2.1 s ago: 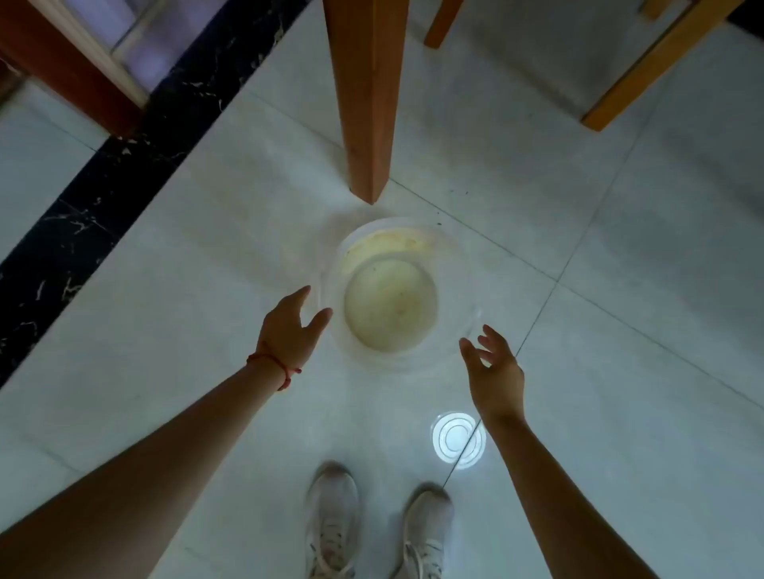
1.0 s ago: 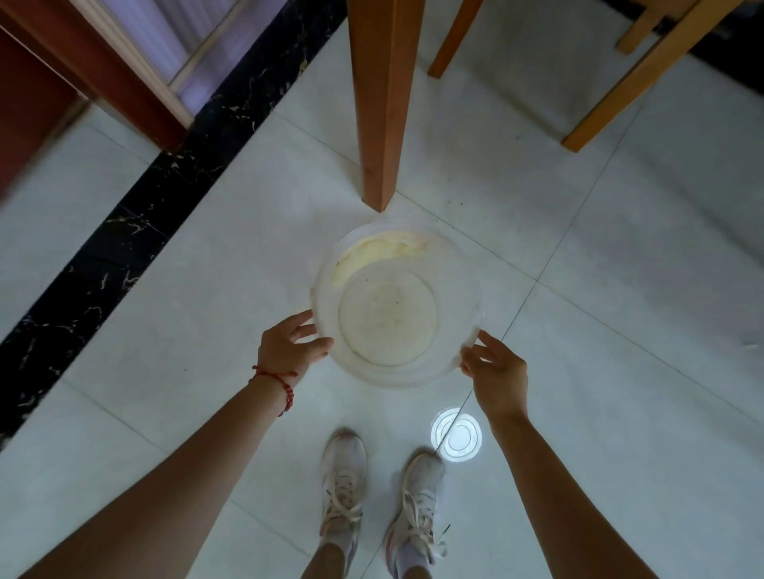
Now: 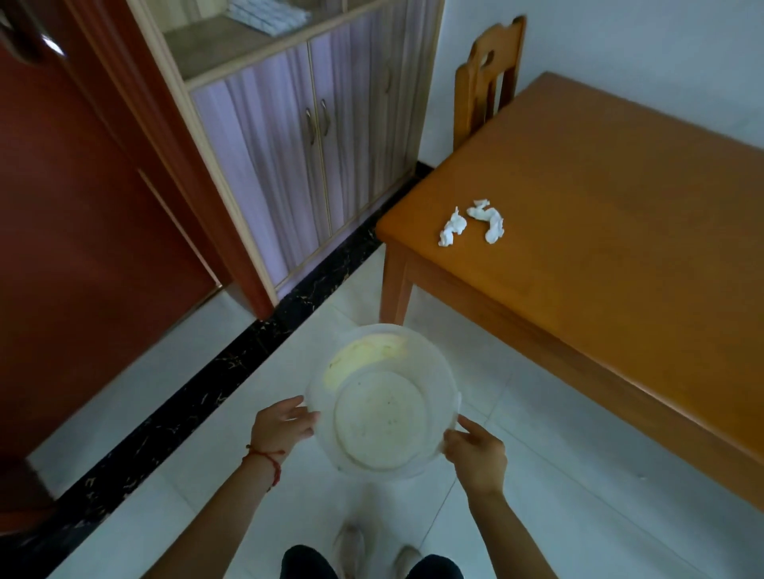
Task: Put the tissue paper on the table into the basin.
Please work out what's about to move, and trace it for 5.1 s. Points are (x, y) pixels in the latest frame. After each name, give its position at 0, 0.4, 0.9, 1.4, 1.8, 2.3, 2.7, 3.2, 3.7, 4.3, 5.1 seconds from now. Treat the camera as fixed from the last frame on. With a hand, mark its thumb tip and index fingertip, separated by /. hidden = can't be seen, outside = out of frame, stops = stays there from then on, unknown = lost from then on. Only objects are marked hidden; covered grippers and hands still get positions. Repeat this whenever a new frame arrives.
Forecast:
translucent plastic basin: (383, 401) (386, 375) (367, 378) (368, 360) (382, 326) (376, 311) (375, 303) (375, 306) (375, 302) (375, 303) (379, 311)
crumpled white tissue: (451, 228) (451, 228) (451, 228) (451, 228) (451, 228) (451, 228) (449, 231) (413, 243) (385, 288) (384, 288) (393, 294)
long twisted white tissue: (491, 218) (491, 218) (491, 218) (491, 218) (491, 218) (491, 218) (491, 218) (491, 218) (491, 218) (480, 223) (379, 310)
left hand: (319, 416)/(307, 399) (302, 380)/(299, 369) (288, 356)/(286, 348) (290, 348)/(291, 347) (314, 325)/(318, 324) (316, 315)/(311, 315) (319, 308)/(314, 309) (320, 310)/(316, 311) (320, 308)/(316, 304) (319, 307)/(316, 304) (322, 314)/(320, 313)
right hand: (447, 436)/(453, 414) (470, 402)/(473, 381) (463, 380)/(458, 364) (455, 342)/(444, 337) (464, 294)/(459, 293) (458, 215)/(469, 203) (445, 235)/(446, 218) (406, 245)/(405, 234) (467, 215)/(480, 197) (487, 223)/(483, 211) (431, 279)/(441, 265)

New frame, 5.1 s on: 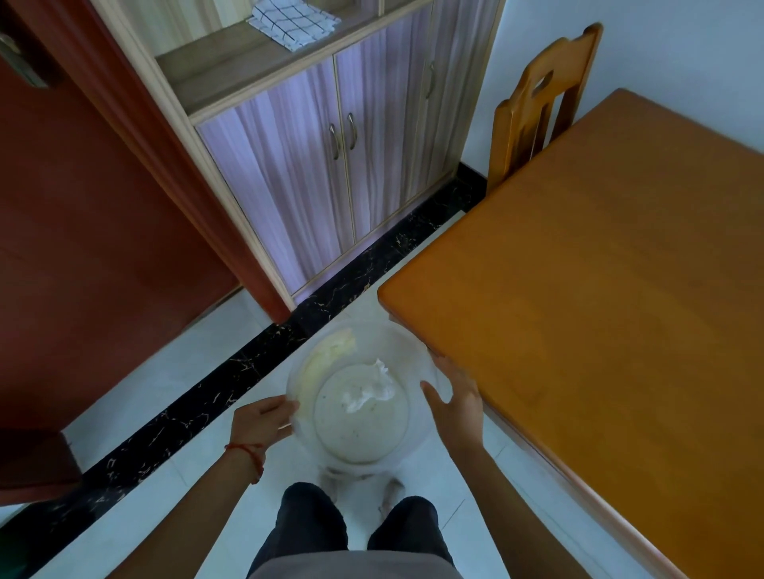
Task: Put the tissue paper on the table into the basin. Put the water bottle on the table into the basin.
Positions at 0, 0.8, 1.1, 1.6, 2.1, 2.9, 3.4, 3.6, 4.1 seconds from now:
translucent plastic basin: (363, 399) (356, 430) (379, 492) outside outside outside hidden hidden hidden
crumpled white tissue: (382, 380) (385, 430) (409, 505) outside outside outside hidden hidden hidden
long twisted white tissue: (364, 396) (357, 424) (380, 486) outside outside outside hidden hidden hidden
left hand: (297, 403)/(298, 397) (309, 386)/(311, 386) (343, 427)/(349, 420) outside/(423, 569) outside outside unknown
right hand: (421, 382)/(438, 359) (418, 484)/(430, 473) outside/(447, 572) outside outside unknown

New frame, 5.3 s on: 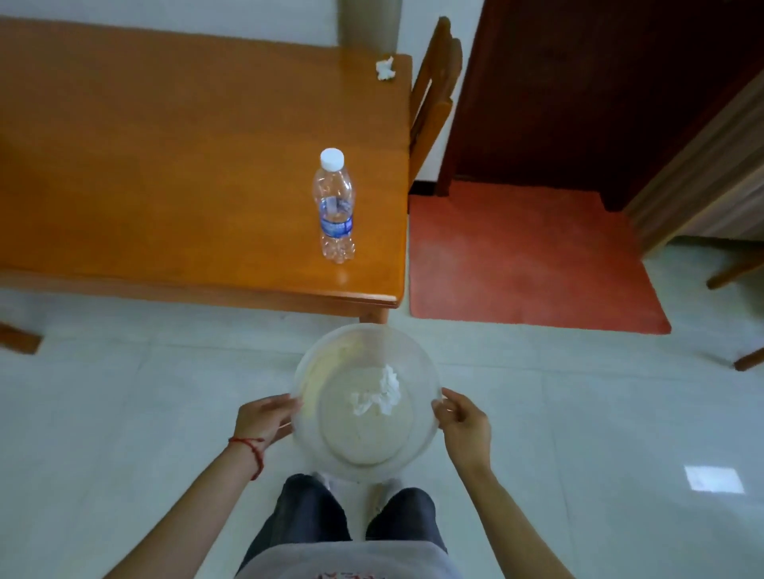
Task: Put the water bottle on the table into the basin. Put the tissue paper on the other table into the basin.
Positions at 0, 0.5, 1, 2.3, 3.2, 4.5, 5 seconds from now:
translucent plastic basin: (366, 402) (327, 380) (311, 362) (337, 376) (450, 432) (558, 263) (578, 183)
crumpled white tissue: (390, 382) (346, 359) (325, 341) hidden hidden hidden hidden
long twisted white tissue: (370, 401) (328, 382) (308, 365) hidden hidden hidden hidden
clear water bottle with blue label: (335, 211) (335, 211) (335, 211) (344, 378) (443, 430) (543, 274) (561, 197)
left hand: (306, 402)/(302, 397) (263, 387)/(262, 386) (247, 374)/(249, 368) (276, 379)/(276, 374) (400, 394)/(401, 389) (513, 245)/(499, 248) (537, 176)/(527, 180)
right hand: (436, 402)/(438, 390) (392, 364)/(394, 354) (338, 221)/(375, 194) (348, 346)/(363, 327) (520, 469)/(523, 461) (622, 271)/(620, 269) (627, 183)/(625, 184)

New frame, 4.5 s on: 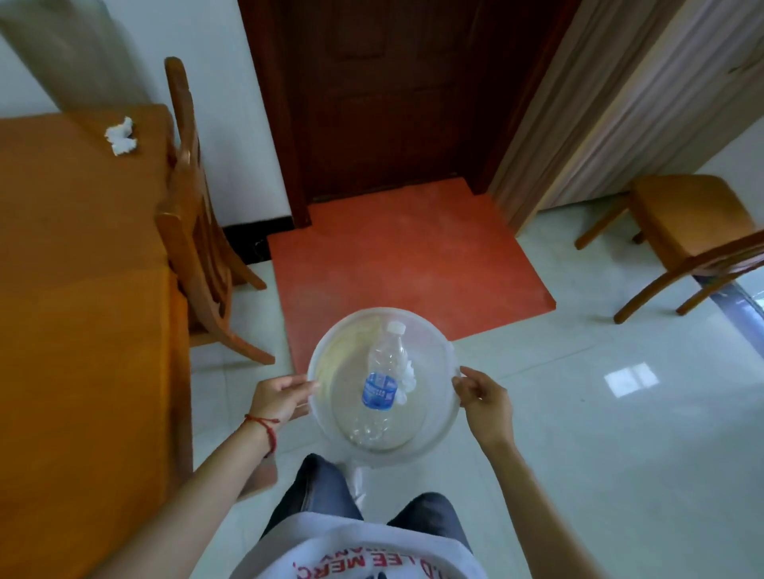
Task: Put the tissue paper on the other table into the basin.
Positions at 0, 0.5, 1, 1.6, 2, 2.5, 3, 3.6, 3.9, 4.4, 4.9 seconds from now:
translucent plastic basin: (383, 387) (393, 251) (351, 170) (295, 110) (270, 92) (255, 103) (249, 109) (254, 122) (252, 124) stops
clear water bottle with blue label: (381, 386) (388, 261) (348, 187) (296, 129) (271, 113) (257, 126) (252, 132) (258, 143) (255, 147) stops
crumpled white tissue: (119, 130) (119, 130) (119, 130) (119, 130) (119, 130) (119, 130) (119, 130) (119, 130) (119, 130) (128, 133) (171, 83)
left hand: (320, 384)/(311, 380) (341, 258)/(334, 262) (306, 182)/(301, 191) (257, 126)/(257, 122) (250, 110)/(248, 120) (246, 121)/(247, 134) (246, 130)/(245, 143) (266, 140)/(265, 152) (271, 142)/(267, 155) stops
right hand: (457, 380)/(457, 370) (448, 236)/(445, 238) (393, 148)/(387, 145) (325, 86)/(321, 86) (284, 65)/(277, 65) (256, 76)/(250, 79) (244, 79)/(237, 84) (153, 71)/(137, 75) (128, 99)/(105, 101) (133, 121)/(123, 131) (177, 76)/(169, 78)

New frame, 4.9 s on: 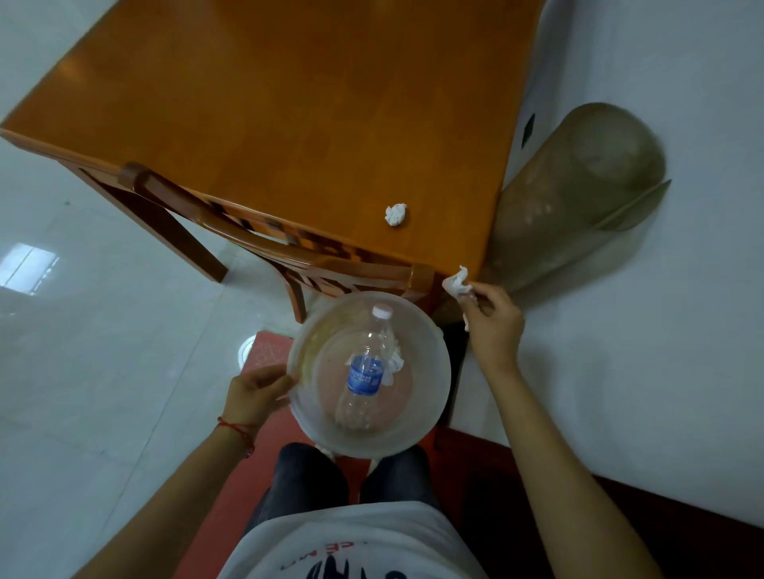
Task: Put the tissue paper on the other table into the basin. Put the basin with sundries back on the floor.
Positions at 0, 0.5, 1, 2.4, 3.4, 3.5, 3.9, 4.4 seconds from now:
translucent plastic basin: (369, 375) (367, 378) (369, 376) (359, 373) (328, 400) (310, 403) (194, 423) (56, 455)
clear water bottle with blue label: (366, 370) (366, 374) (365, 370) (359, 368) (325, 398) (306, 400) (190, 419) (49, 455)
crumpled white tissue: (457, 286) (406, 389) (405, 377) (401, 374) (370, 395) (353, 396) (240, 401) (100, 423)
small white tissue wad: (395, 215) (395, 215) (395, 215) (449, 318) (355, 413) (338, 414) (227, 423) (95, 447)
left hand: (294, 376)/(293, 367) (295, 378)/(297, 369) (294, 380)/(299, 369) (288, 381)/(292, 373) (253, 426)/(255, 415) (234, 430)/(236, 420) (117, 469)/(122, 460) outside
right hand: (461, 296)/(463, 284) (417, 371)/(431, 340) (430, 238)/(448, 219) (438, 316)/(442, 298) (402, 377)/(401, 359) (383, 377)/(383, 358) (263, 379)/(261, 359) (118, 390)/(114, 372)

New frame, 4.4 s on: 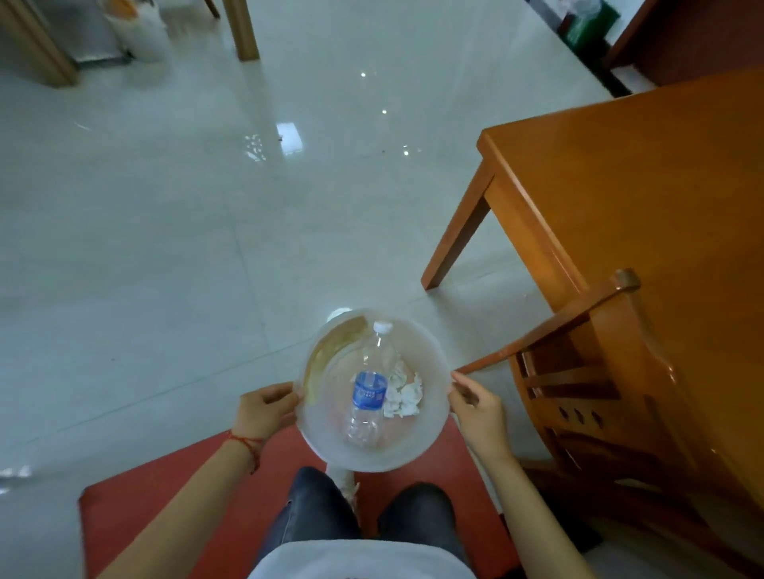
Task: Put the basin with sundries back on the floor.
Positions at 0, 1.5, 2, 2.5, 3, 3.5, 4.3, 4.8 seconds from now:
translucent plastic basin: (374, 390) (278, 112) (292, 48) (344, 11) outside (469, 3) outside outside
clear water bottle with blue label: (370, 386) (274, 108) (290, 45) (343, 8) outside (469, 2) outside outside
crumpled white tissue: (411, 396) (299, 112) (312, 50) (362, 16) (413, 8) hidden hidden hidden
left hand: (304, 393)/(304, 386) (225, 108)/(224, 117) (246, 38)/(247, 45) outside/(306, 1) outside outside outside outside
right hand: (448, 391)/(448, 371) (329, 104)/(331, 103) (338, 48)/(342, 49) (386, 19)/(392, 23) (430, 19)/(439, 24) (494, 17)/(500, 23) (612, 4)/(616, 9) (658, 2)/(661, 10)

